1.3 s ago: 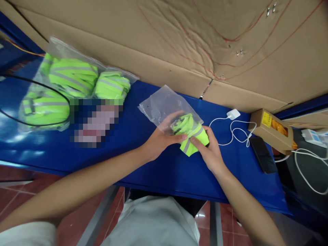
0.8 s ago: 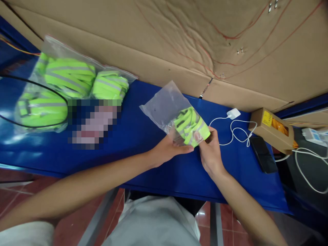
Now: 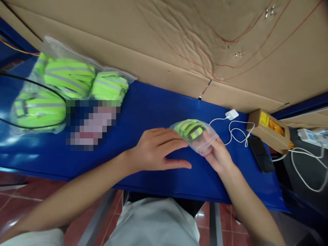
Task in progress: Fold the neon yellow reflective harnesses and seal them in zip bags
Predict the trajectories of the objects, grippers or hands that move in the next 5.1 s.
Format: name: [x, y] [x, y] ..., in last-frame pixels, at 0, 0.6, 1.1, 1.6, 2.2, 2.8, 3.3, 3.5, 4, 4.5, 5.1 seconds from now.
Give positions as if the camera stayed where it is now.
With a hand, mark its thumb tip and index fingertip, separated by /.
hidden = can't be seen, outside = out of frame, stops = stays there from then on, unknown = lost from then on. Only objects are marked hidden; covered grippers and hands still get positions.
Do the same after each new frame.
neon yellow reflective harness: [189, 130] [180, 157] [179, 155] [178, 155] [179, 159] [179, 160] [183, 159] [183, 159] [182, 160] [181, 164] [181, 166]
clear plastic zip bag: [195, 135] [182, 149] [182, 146] [181, 146] [182, 149] [182, 150] [186, 150] [185, 151] [184, 153] [183, 157] [183, 160]
left hand: [187, 168]/[189, 148] [188, 135]/[193, 135] [181, 122]/[190, 126] [179, 122]/[188, 123] [182, 124]/[190, 127] [183, 126]/[190, 128] [182, 124]/[184, 126] [181, 125]/[182, 128] [185, 131]/[181, 131] [187, 137]/[184, 138] [189, 144]/[188, 135]
right hand: [202, 131]/[196, 128] [204, 134]/[202, 130] [206, 131]/[205, 133] [206, 132]/[207, 135] [206, 135]/[207, 138] [205, 137]/[206, 140] [209, 133]/[209, 138] [208, 134]/[209, 138] [207, 137]/[206, 140] [203, 140]/[203, 142] [199, 144]/[200, 144]

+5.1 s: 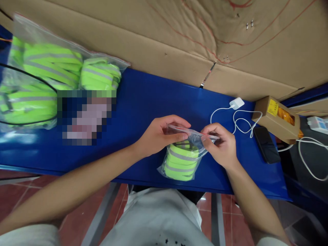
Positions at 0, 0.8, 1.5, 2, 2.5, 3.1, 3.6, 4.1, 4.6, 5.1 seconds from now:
neon yellow reflective harness: [181, 161] [181, 161] [182, 166] [184, 168] [183, 168] [182, 166] [182, 152] [189, 134] [147, 87] [143, 88]
clear plastic zip bag: [183, 154] [183, 154] [184, 159] [185, 162] [184, 162] [182, 159] [183, 146] [191, 131] [149, 86] [143, 88]
neon yellow reflective harness: [28, 105] [28, 105] [28, 105] [28, 105] [28, 105] [28, 105] [28, 105] [28, 105] [28, 105] [32, 91]
clear plastic zip bag: [27, 106] [27, 106] [27, 106] [27, 106] [27, 106] [27, 106] [27, 106] [27, 106] [27, 106] [31, 91]
left hand: [190, 138]/[189, 128] [190, 137]/[188, 128] [191, 141]/[191, 132] [193, 143]/[193, 134] [190, 139]/[189, 140] [186, 132]/[185, 133] [179, 119]/[184, 117] [190, 146]/[189, 108] [141, 93]/[139, 69] [60, 93]/outside
right hand: [200, 136]/[202, 137] [198, 137]/[200, 137] [195, 140]/[197, 140] [193, 142]/[194, 143] [192, 141]/[193, 141] [197, 135]/[196, 132] [205, 126]/[202, 119] [217, 115]/[216, 111] [201, 124]/[200, 116] [195, 131]/[190, 124]

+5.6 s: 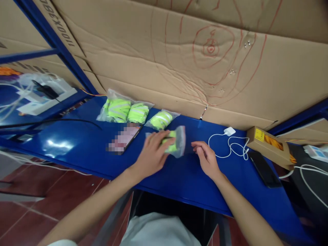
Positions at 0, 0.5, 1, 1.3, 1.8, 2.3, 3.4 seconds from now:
neon yellow reflective harness: [169, 141] [185, 137] [182, 138] [181, 138] [185, 142] [185, 140] [194, 132]
clear plastic zip bag: [171, 141] [188, 139] [185, 141] [184, 140] [186, 145] [180, 137] [227, 104]
left hand: [164, 148]/[171, 136] [182, 148]/[190, 142] [191, 155]/[187, 150] [187, 151]/[186, 152] [179, 137]/[179, 141] [171, 124]/[170, 128] [180, 139]/[183, 131]
right hand: [197, 148]/[192, 145] [195, 145]/[193, 147] [188, 152]/[189, 155] [190, 150]/[188, 158] [191, 153]/[193, 163] [196, 141]/[186, 143] [248, 96]/[252, 99]

